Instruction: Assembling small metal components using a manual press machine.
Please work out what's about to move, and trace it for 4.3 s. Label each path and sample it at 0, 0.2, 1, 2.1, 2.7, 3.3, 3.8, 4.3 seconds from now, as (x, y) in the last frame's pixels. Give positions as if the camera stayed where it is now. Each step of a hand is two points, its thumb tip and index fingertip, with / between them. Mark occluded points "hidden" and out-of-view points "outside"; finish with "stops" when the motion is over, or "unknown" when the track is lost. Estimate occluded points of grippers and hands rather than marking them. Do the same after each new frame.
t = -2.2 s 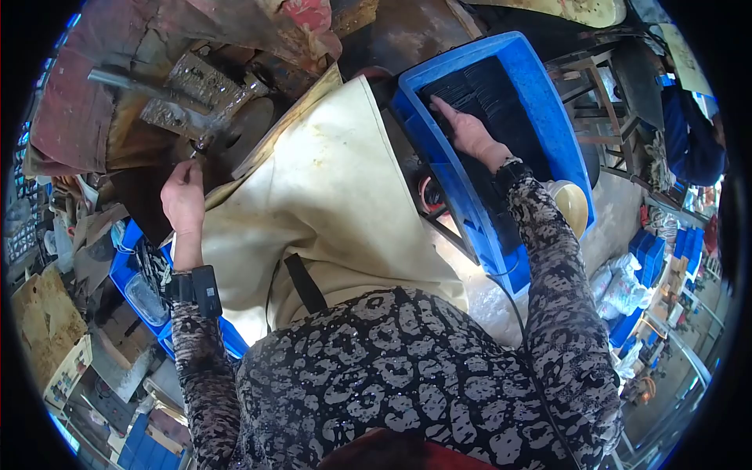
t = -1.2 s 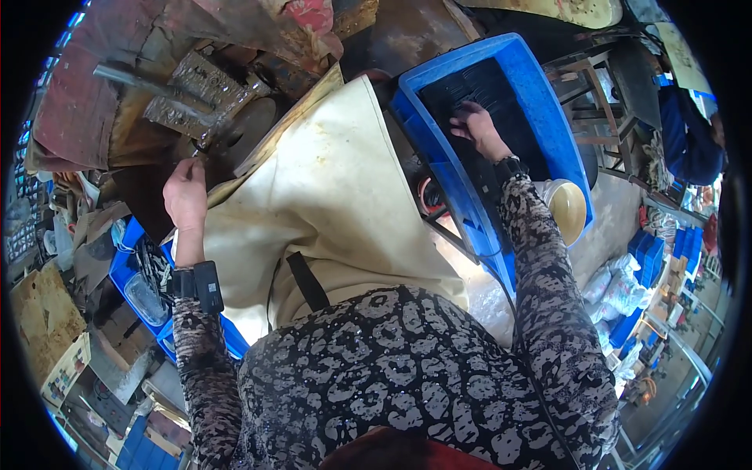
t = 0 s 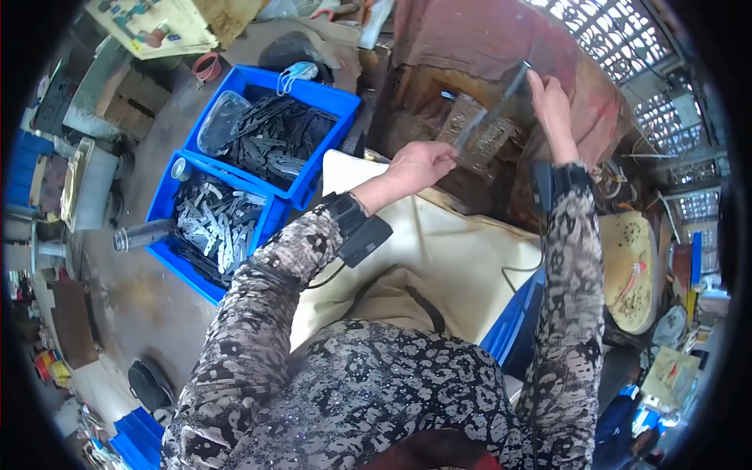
hinged metal clamp with lever handle: (484, 123) (487, 128) (492, 169) (464, 190) stops
left hand: (451, 166)/(452, 158) (419, 156)/(423, 147) (414, 125)/(427, 107) (418, 136)/(411, 134) (289, 135)/(290, 132) (295, 140)/(291, 139) (287, 145)/(284, 142) (296, 123)/(299, 120)
right hand: (535, 75)/(550, 83) (520, 63)/(536, 78) (513, 144)/(521, 150) (463, 210)/(472, 198) (528, 192)/(527, 188) (527, 201)/(524, 199) (537, 205)/(533, 204) (533, 201)/(530, 199)

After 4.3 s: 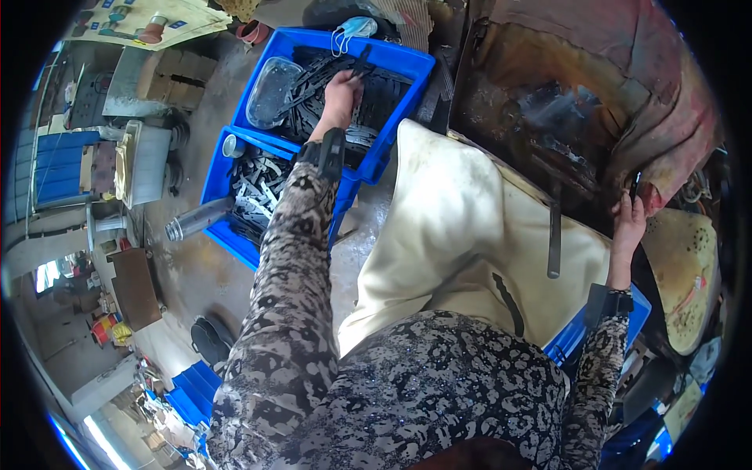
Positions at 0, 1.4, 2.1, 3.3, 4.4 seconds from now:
hinged metal clamp with lever handle: (558, 176) (558, 176) (564, 175) (585, 119) (579, 116)
flat dark metal strip: (635, 186) (617, 182) (619, 176) (626, 179) (629, 176)
flat dark metal strip: (360, 62) (549, 131) (554, 135) hidden hidden
left hand: (360, 81)/(363, 78) (517, 116)/(541, 122) (534, 269)/(552, 265) (589, 84)/(580, 67) (283, 185)/(273, 183)
right hand: (625, 195)/(621, 191) (614, 187)/(615, 191) (616, 185)/(615, 192) (617, 179)/(620, 184) (621, 178)/(626, 177)

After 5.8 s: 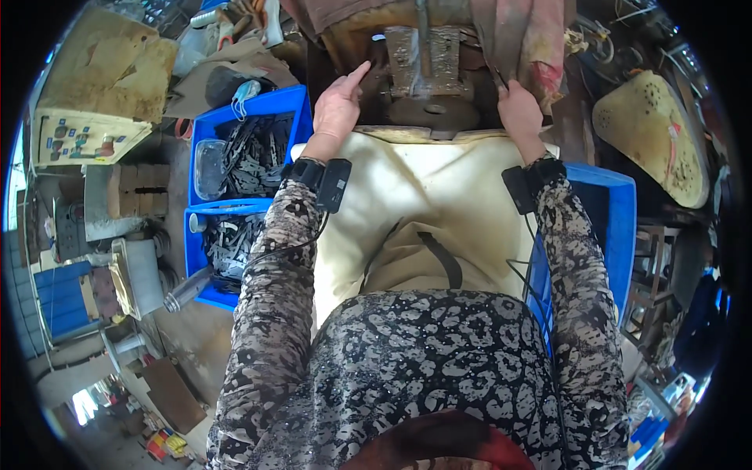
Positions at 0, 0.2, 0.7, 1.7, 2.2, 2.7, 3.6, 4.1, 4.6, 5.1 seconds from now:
flat dark metal strip: (501, 79) (501, 79) (502, 81) (501, 84) (502, 85) outside outside stops
flat dark metal strip: (368, 67) (371, 72) (355, 75) (354, 75) (354, 75) (357, 77) (360, 77) stops
left hand: (358, 90)/(371, 67) (353, 93)/(369, 74) (348, 95)/(359, 84) unknown
right hand: (504, 88)/(510, 93) (502, 88)/(509, 93) (503, 91)/(509, 96) (503, 94)/(509, 96) (498, 91)/(507, 97) outside outside outside unknown

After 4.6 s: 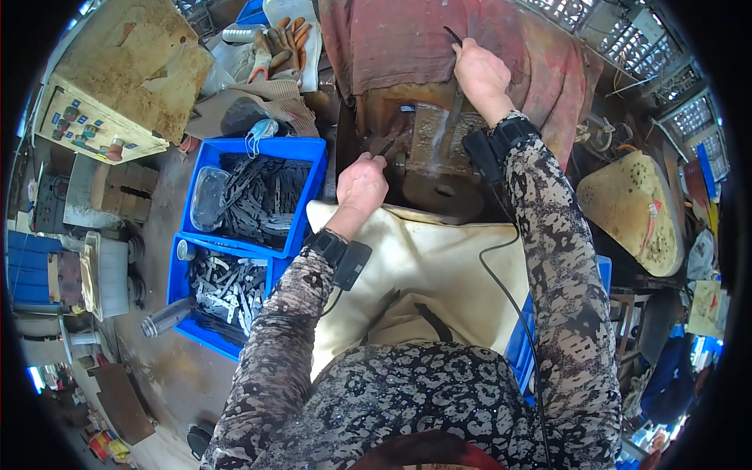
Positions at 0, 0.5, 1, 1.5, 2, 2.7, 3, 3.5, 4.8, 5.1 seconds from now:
hinged metal clamp with lever handle: (446, 138) (446, 138) (446, 138) (446, 137) (446, 137) (447, 137) (447, 136) (450, 144) (457, 202) (457, 202)
flat dark metal strip: (455, 36) (454, 36) (454, 36) (454, 36) (453, 36) (454, 37) (453, 36) (469, 52) (476, 168) (504, 158)
flat dark metal strip: hidden hidden hidden hidden hidden hidden hidden hidden (472, 170) (503, 159)
flat dark metal strip: (383, 148) (384, 150) (384, 150) (384, 151) (385, 152) (385, 153) (385, 153) (383, 142) (433, 169) (402, 137)

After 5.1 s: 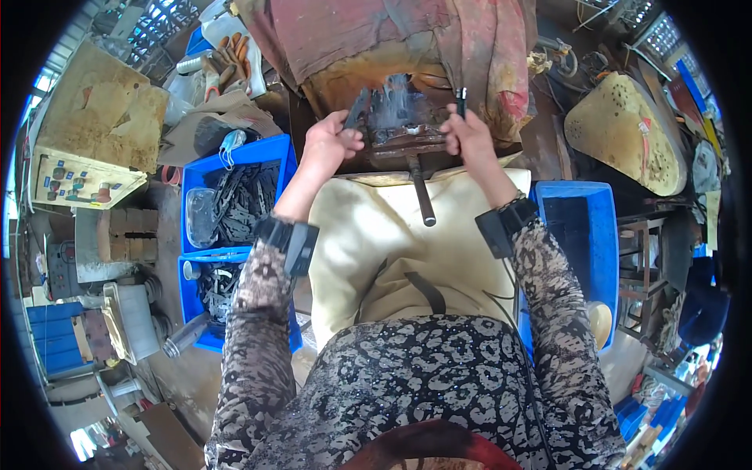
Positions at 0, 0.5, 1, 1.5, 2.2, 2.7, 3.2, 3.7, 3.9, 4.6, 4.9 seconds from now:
hinged metal clamp with lever handle: (411, 150) (411, 150) (411, 150) (414, 150) (411, 97) (411, 86) (397, 99) stops
flat dark metal strip: (461, 103) (466, 110) (465, 114) (459, 111) (471, 114) (473, 112) (476, 112) (482, 114) stops
flat dark metal strip: (459, 105) (466, 110) (465, 114) (459, 111) (471, 114) (473, 112) (476, 112) (482, 114) stops
flat dark metal strip: (355, 110) (397, 127) (399, 129) (401, 131) hidden hidden hidden hidden hidden hidden hidden
left hand: (351, 133)/(352, 114) (373, 133)/(388, 124) (366, 134)/(382, 124) (414, 217)/(435, 204) (407, 29)/(404, 14) (394, 37)/(390, 16) (218, 240)/(217, 235) (235, 229)/(236, 221) (237, 228)/(238, 223) (239, 221)/(239, 218) (234, 209)/(232, 207)
right hand: (453, 117)/(447, 110) (465, 121)/(470, 114) (463, 123)/(470, 122) (459, 123)/(465, 126) (470, 123)/(476, 121) (471, 120)/(479, 120) (476, 123)/(482, 121) (479, 123)/(486, 122) stops

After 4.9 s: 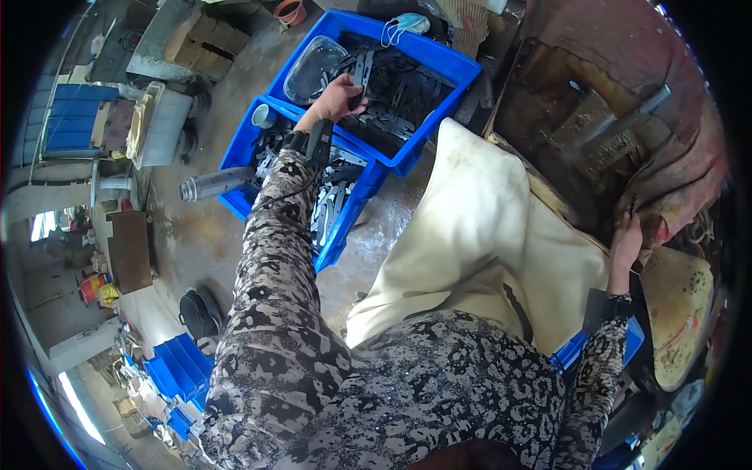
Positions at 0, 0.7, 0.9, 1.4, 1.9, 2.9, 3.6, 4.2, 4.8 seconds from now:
flat dark metal strip: (632, 207) (629, 204) (628, 203) (624, 194) (625, 197) (609, 307) (649, 282) (622, 310) (622, 310)
flat dark metal strip: (632, 207) (629, 204) (628, 203) (620, 191) (621, 193) (609, 307) (649, 282) (622, 310) (622, 310)
flat dark metal strip: (361, 75) (355, 72) (387, 50) (571, 123) (555, 118) (555, 120) (542, 119) (551, 123) (552, 123)
left hand: (361, 87)/(360, 83) (361, 83)/(353, 85) (383, 66)/(385, 61) (547, 131)/(574, 117) (538, 127)/(556, 120) (534, 124)/(548, 124) (527, 125)/(533, 123) (534, 133)/(540, 134) (534, 133)/(541, 135)
right hand: (626, 214)/(626, 216) (624, 215)/(626, 218) (619, 208)/(619, 211) (611, 201)/(607, 194) (612, 203)/(609, 193) (612, 297)/(610, 297) (646, 288)/(643, 286) (614, 209)/(614, 213) (613, 212)/(612, 216)

